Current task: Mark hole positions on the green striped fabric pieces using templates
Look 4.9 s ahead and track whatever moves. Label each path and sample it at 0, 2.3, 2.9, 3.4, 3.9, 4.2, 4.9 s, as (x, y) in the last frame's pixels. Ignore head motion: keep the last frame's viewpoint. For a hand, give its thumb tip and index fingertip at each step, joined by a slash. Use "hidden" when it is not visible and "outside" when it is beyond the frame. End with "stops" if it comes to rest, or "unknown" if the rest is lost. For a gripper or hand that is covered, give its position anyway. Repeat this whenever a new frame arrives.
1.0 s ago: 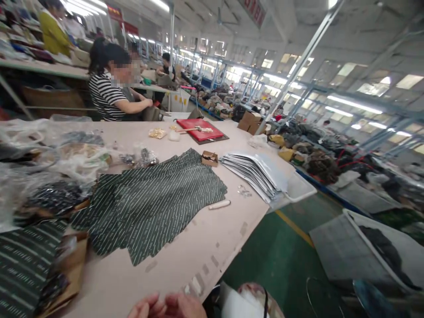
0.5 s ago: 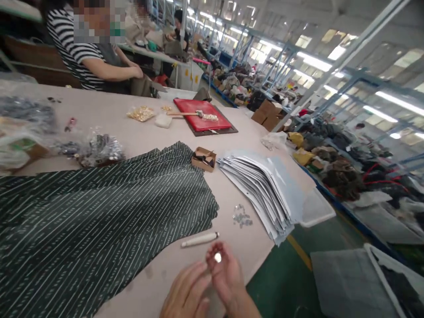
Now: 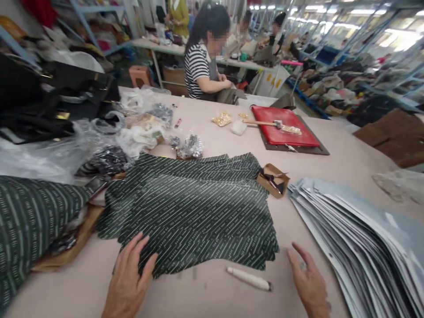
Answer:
right hand: (289, 251)/(292, 244) outside outside outside outside outside outside

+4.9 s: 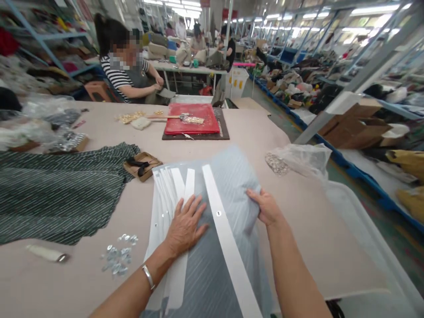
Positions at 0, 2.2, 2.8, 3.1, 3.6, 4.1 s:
stack of light blue fabric pieces with white strips: (192, 252) (237, 218) (269, 217) (279, 218) stops
single light blue fabric piece with white strip: (233, 216) (259, 211) (287, 209) (295, 209) (298, 212) (298, 212)
right hand: (244, 191)/(243, 188) (268, 210)/(265, 204) (294, 205)/(288, 200) (300, 201)/(293, 197) (311, 202)/(305, 200) unknown

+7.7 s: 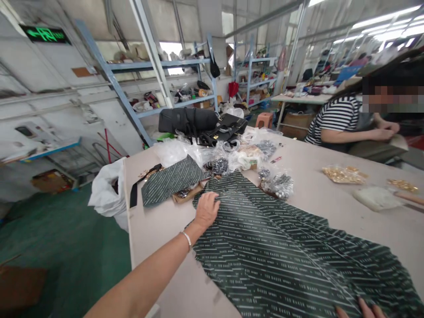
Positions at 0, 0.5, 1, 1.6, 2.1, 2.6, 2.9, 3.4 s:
clear plastic bag of dark metal snaps: hidden hidden (194, 186) (193, 185) (196, 190) (220, 298) outside outside
left hand: (220, 201)/(218, 195) (185, 190)/(181, 183) (170, 179)/(168, 180) (169, 183)/(169, 185) (170, 185)/(168, 181) (190, 236)/(194, 231) (235, 311)/outside outside

